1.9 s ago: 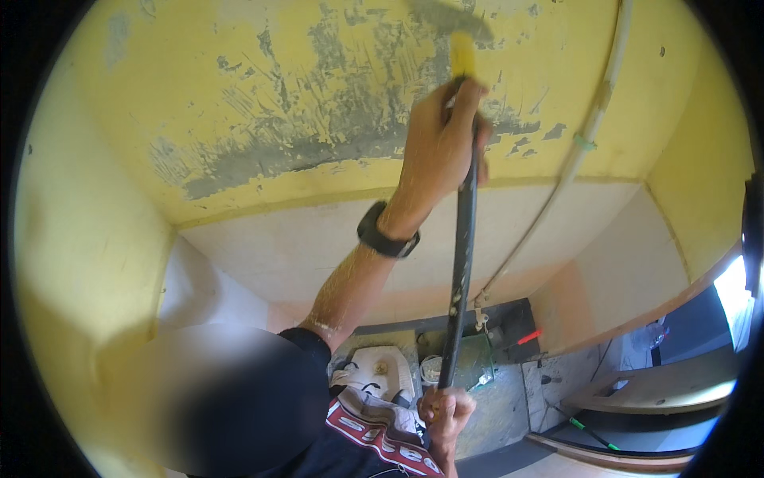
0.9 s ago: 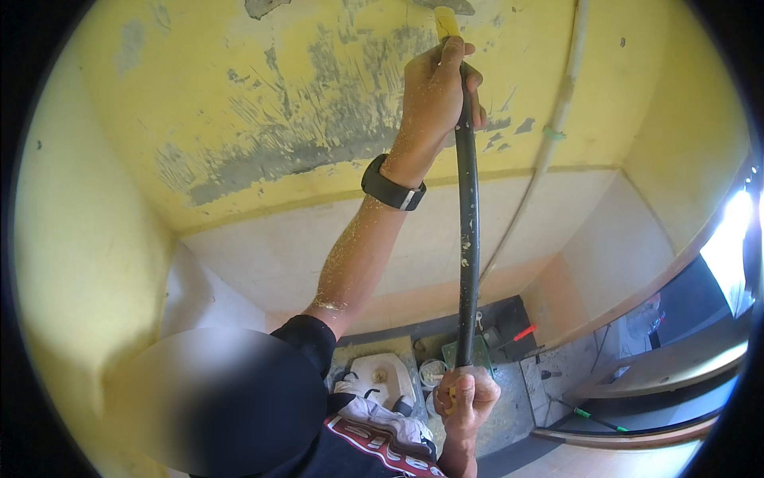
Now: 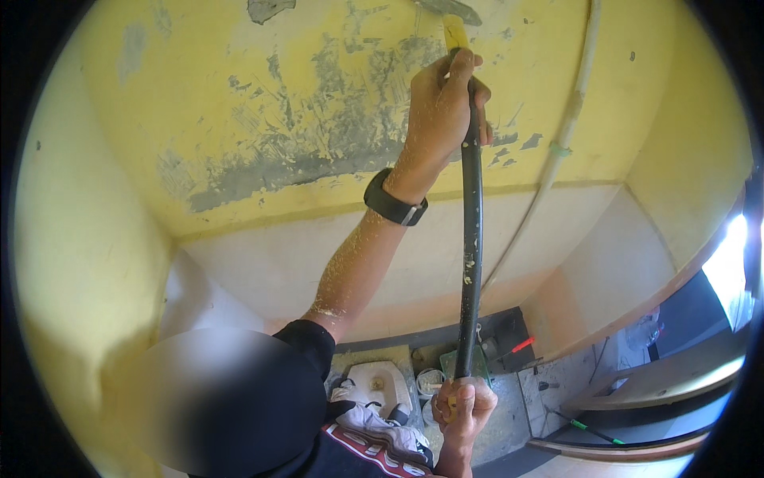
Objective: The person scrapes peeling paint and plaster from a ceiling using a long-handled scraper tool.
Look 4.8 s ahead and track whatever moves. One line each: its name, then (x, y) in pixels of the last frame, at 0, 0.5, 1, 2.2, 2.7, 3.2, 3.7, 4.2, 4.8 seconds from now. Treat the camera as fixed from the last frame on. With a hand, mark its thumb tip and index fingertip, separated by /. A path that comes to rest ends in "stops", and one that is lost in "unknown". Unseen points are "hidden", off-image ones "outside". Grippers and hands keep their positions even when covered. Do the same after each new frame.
long-handled black and yellow scraper: (473, 194) (467, 216) (464, 228) (470, 222) (476, 211) (468, 197) (461, 221) (464, 219) (461, 194)
left hand: (465, 55)/(481, 71) (462, 93)/(477, 105) (465, 100)/(478, 113) (463, 95)/(476, 109) (461, 75)/(475, 92) (450, 45)/(467, 62) (450, 96)/(465, 112) (463, 92)/(474, 108) (447, 48)/(464, 64)
right hand: (470, 385)/(446, 405) (465, 398)/(445, 415) (462, 405)/(443, 420) (480, 407)/(459, 424) (481, 392)/(465, 405) (473, 379)/(459, 402) (470, 401)/(453, 411) (466, 398)/(451, 409) (467, 382)/(449, 408)

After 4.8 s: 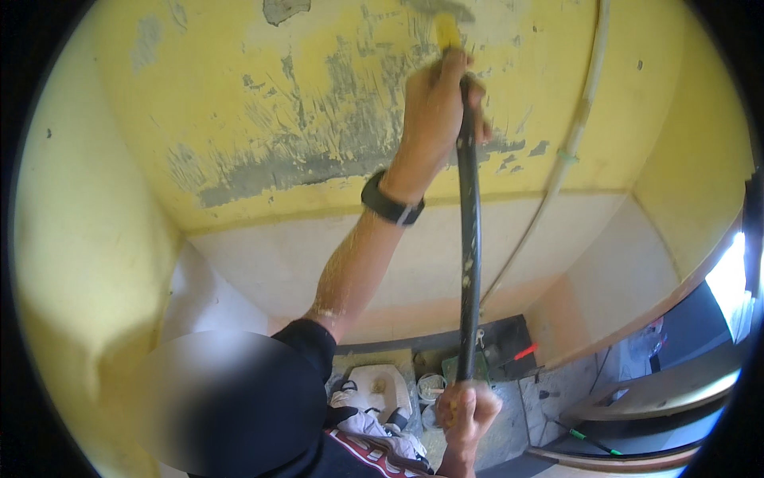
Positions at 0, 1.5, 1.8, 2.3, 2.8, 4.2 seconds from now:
long-handled black and yellow scraper: (470, 197) (467, 180) (458, 215) (440, 217) (440, 203) (427, 231)
left hand: (460, 52)/(476, 68) (456, 31)/(469, 54) (442, 68)/(458, 88) (429, 77)/(447, 99) (431, 56)/(448, 85) (428, 95)/(436, 129)
right hand: (468, 385)/(449, 410) (462, 373)/(446, 389) (470, 413)/(451, 428) (446, 399)/(432, 410) (439, 397)/(426, 413) (431, 399)/(422, 412)

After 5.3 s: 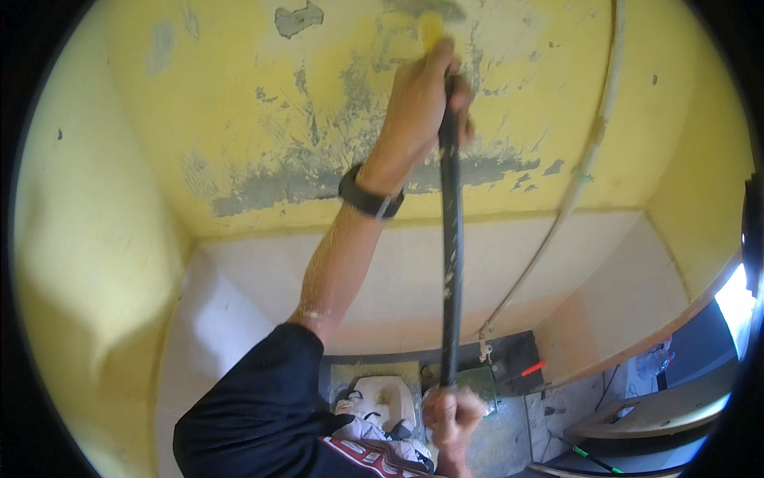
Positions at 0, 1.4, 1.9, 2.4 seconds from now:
long-handled black and yellow scraper: (451, 197) (510, 194) (475, 308) (579, 378)
left hand: (446, 41)/(455, 75) (523, 42)/(524, 71) (479, 214)/(493, 243) (366, 375)/(361, 379)
right hand: (442, 395)/(430, 407) (479, 384)/(453, 399) (455, 439)/(439, 445) (495, 471)/(497, 459)

